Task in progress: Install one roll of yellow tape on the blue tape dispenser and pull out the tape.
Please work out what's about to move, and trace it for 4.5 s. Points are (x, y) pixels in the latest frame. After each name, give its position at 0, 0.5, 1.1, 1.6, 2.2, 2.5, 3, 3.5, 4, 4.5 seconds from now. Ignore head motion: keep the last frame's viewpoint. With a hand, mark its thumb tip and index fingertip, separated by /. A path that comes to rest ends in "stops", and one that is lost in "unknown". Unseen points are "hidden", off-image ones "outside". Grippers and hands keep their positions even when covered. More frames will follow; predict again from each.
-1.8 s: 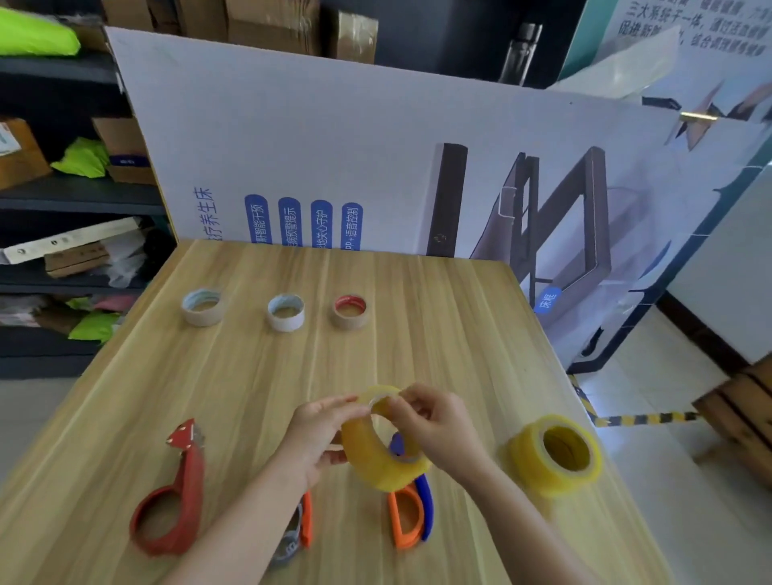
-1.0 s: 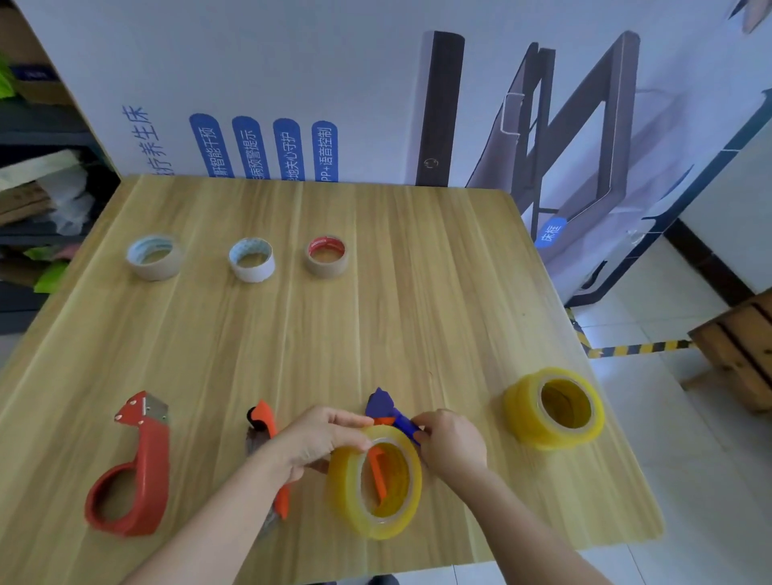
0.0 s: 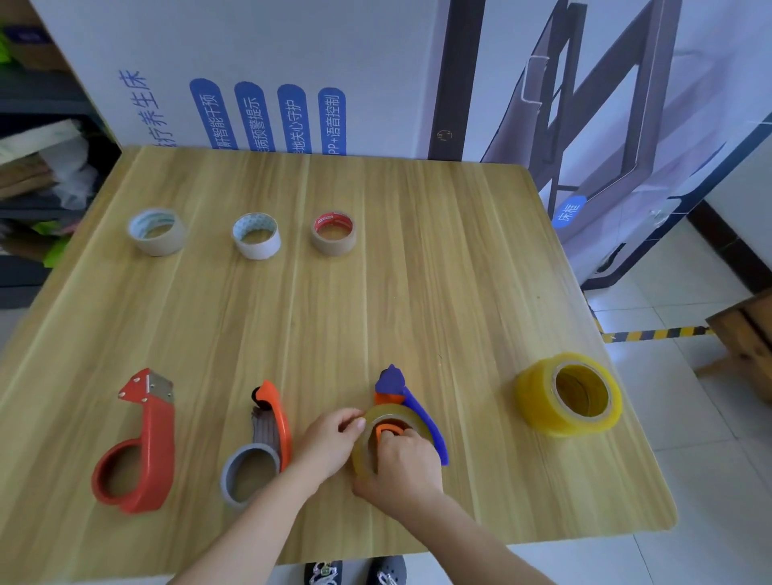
yellow tape roll: (388, 438) (356, 370) (335, 346) (325, 316) (325, 327) (305, 320) (270, 343) (293, 355) (279, 346) (278, 360)
blue and orange tape dispenser: (402, 415) (355, 335) hidden hidden hidden hidden hidden hidden (30, 392) (44, 385)
left hand: (361, 416)/(367, 411) (343, 326)/(373, 327) (320, 298)/(289, 174) (299, 252)/(303, 237) (290, 235)/(286, 257) (188, 154)/(188, 196) (153, 68)/(141, 111) (126, 49)/(130, 98) outside/(66, 29) outside/(35, 11)
right hand: (357, 473)/(384, 467) (360, 403)/(340, 369) (342, 305)/(309, 276) (302, 268)/(303, 293) (262, 331)/(310, 318) (263, 329)/(300, 332) (251, 381)/(282, 350) (234, 303)/(264, 310) (210, 284)/(251, 293) (228, 284)/(239, 302)

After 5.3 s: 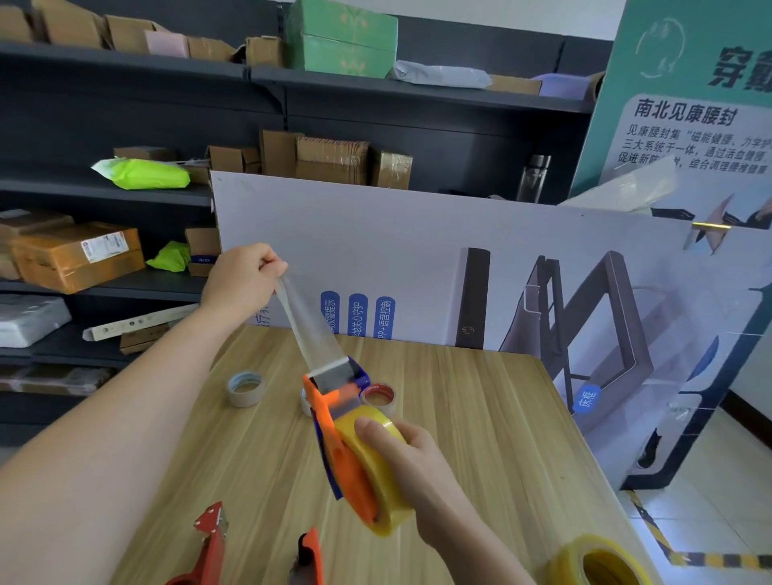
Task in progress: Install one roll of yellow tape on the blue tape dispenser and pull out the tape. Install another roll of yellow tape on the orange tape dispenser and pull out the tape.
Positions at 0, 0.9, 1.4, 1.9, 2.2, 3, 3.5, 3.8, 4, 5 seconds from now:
yellow tape roll: (372, 468) (401, 446) (415, 426) (410, 436) (419, 469) outside outside outside outside outside
blue and orange tape dispenser: (340, 434) (378, 414) (396, 398) (398, 409) (405, 444) outside outside outside outside outside
yellow tape roll: (603, 566) (603, 566) (603, 566) (603, 566) (603, 566) (603, 566) (603, 566) (603, 566) (603, 566) (610, 582)
left hand: (279, 258)/(279, 274) (298, 392)/(298, 386) (369, 438)/(376, 437) (366, 448)/(386, 456) (381, 492)/(397, 504) outside outside outside outside (591, 558)/(566, 545)
right hand: (358, 424)/(357, 438) (409, 397)/(394, 408) (431, 374)/(415, 381) (424, 388)/(411, 397) (429, 428)/(416, 437) outside outside outside outside (626, 573)/(636, 560)

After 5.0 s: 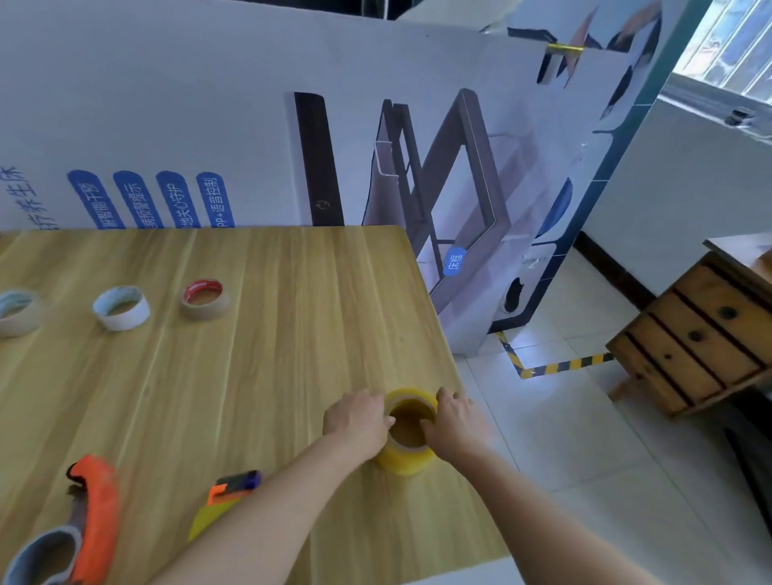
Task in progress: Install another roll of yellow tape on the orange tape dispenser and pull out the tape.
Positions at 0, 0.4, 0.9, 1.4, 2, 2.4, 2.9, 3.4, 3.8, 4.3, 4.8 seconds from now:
yellow tape roll: (409, 426) (407, 412) (363, 326) (267, 292) outside outside outside outside outside outside outside
left hand: (391, 411)/(375, 404) (384, 393)/(384, 387) (339, 277)/(368, 295) (242, 236)/(248, 242) outside outside outside outside outside outside outside
right hand: (424, 415)/(437, 402) (434, 404)/(433, 398) (383, 328)/(374, 316) (272, 261)/(259, 291) outside outside outside outside outside outside unknown

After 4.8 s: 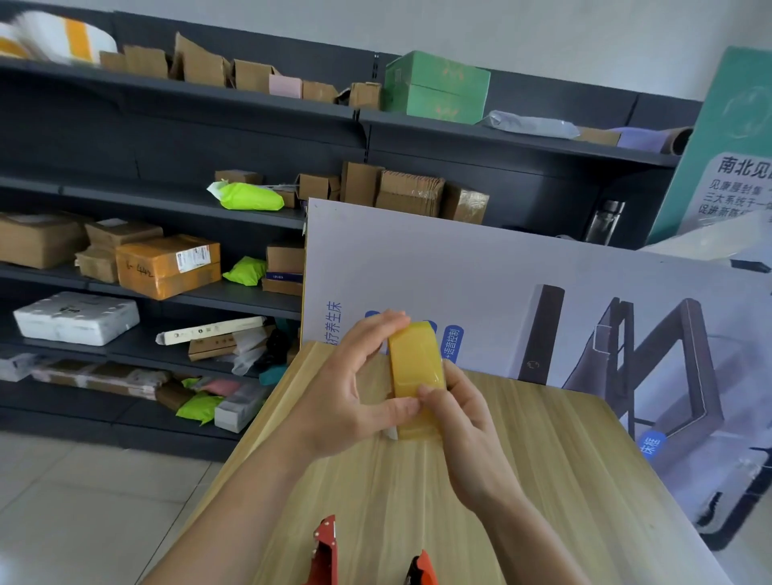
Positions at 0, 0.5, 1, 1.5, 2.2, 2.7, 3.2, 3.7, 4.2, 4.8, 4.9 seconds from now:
yellow tape roll: (417, 380) (420, 369) (412, 371) (412, 398) (435, 509) (432, 564) outside outside outside outside outside
orange and grey tape dispenser: (421, 571) (421, 571) (421, 571) (421, 571) (421, 571) (421, 571) (421, 571) outside outside outside outside
left hand: (425, 402)/(411, 319) (412, 378)/(419, 324) (386, 330)/(385, 339) (378, 339)/(401, 326) (427, 451)/(426, 458) (402, 522)/(409, 520) (410, 563)/(398, 553) outside outside outside outside
right hand: (420, 393)/(394, 373) (422, 387)/(411, 380) (396, 395)/(395, 395) (415, 392)/(402, 388) (445, 460)/(429, 452) (418, 552)/(444, 553) (430, 564)/outside outside (440, 567)/outside outside outside

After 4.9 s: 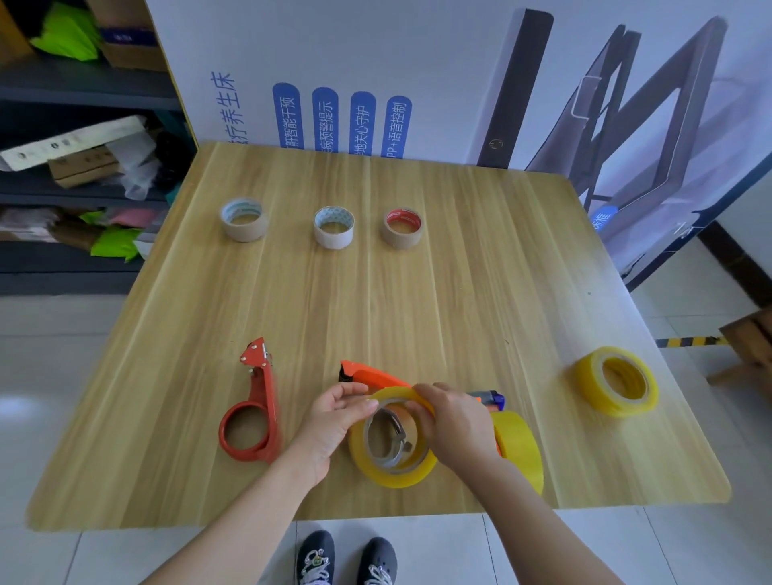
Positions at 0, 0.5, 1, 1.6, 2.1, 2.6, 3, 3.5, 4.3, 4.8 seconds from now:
yellow tape roll: (393, 437) (371, 425) (363, 427) (342, 398) (314, 322) (258, 268) (237, 266) (233, 280) (241, 295) (248, 309)
orange and grey tape dispenser: (385, 410) (366, 397) (362, 392) (345, 367) (243, 261) hidden hidden hidden hidden hidden
left hand: (380, 404)/(370, 390) (355, 390)/(355, 388) (349, 390)/(352, 386) (304, 352)/(312, 351) (274, 253)/(279, 234) (190, 221)/(186, 166) (156, 198)/(170, 214) (65, 161)/(156, 202) (147, 163)/(157, 158) (187, 159)/(163, 173)
right hand: (407, 394)/(412, 393) (387, 389)/(388, 375) (360, 420)/(371, 422) (330, 421)/(363, 420) (298, 314)/(286, 302) (220, 269)/(228, 244) (169, 276)/(216, 239) (170, 307)/(210, 242) (192, 324)/(211, 275) (183, 329)/(220, 301)

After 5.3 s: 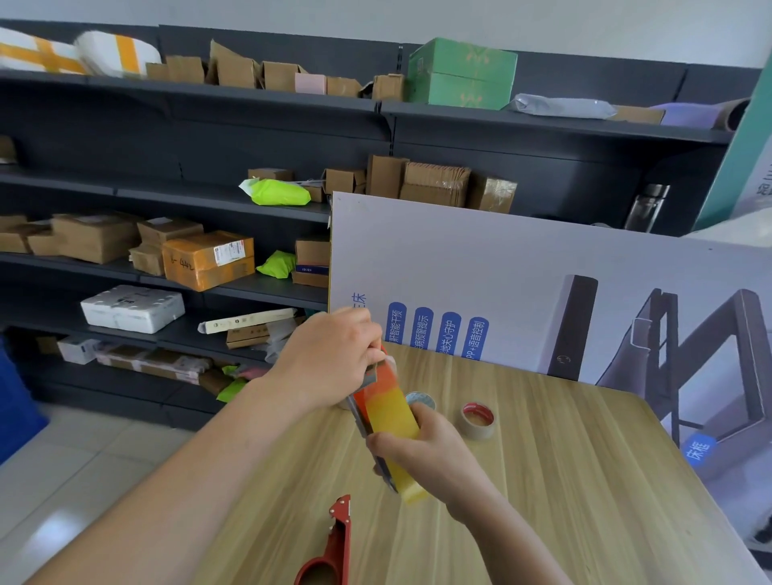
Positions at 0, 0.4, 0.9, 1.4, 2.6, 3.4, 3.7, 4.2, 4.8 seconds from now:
yellow tape roll: (396, 440) (391, 427) (386, 451) (383, 449) (390, 456) (414, 445) (413, 447) (418, 451) (441, 573)
orange and grey tape dispenser: (376, 398) (374, 387) (367, 403) (369, 401) (365, 420) (395, 412) (394, 415) (401, 417) (424, 548)
left hand: (385, 340)/(372, 350) (346, 333)/(342, 345) (343, 323)/(339, 338) (329, 282)/(331, 297) (294, 257)/(298, 274) (348, 398)/(350, 396) (369, 424)/(376, 429) (376, 437)/(390, 460) outside
right hand: (369, 440)/(382, 427) (367, 440)/(388, 424) (367, 433)/(373, 438) (371, 446)/(374, 441) (377, 421)/(383, 442) (421, 402)/(407, 411) (419, 401)/(409, 411) (426, 411)/(417, 415) (453, 516)/(448, 547)

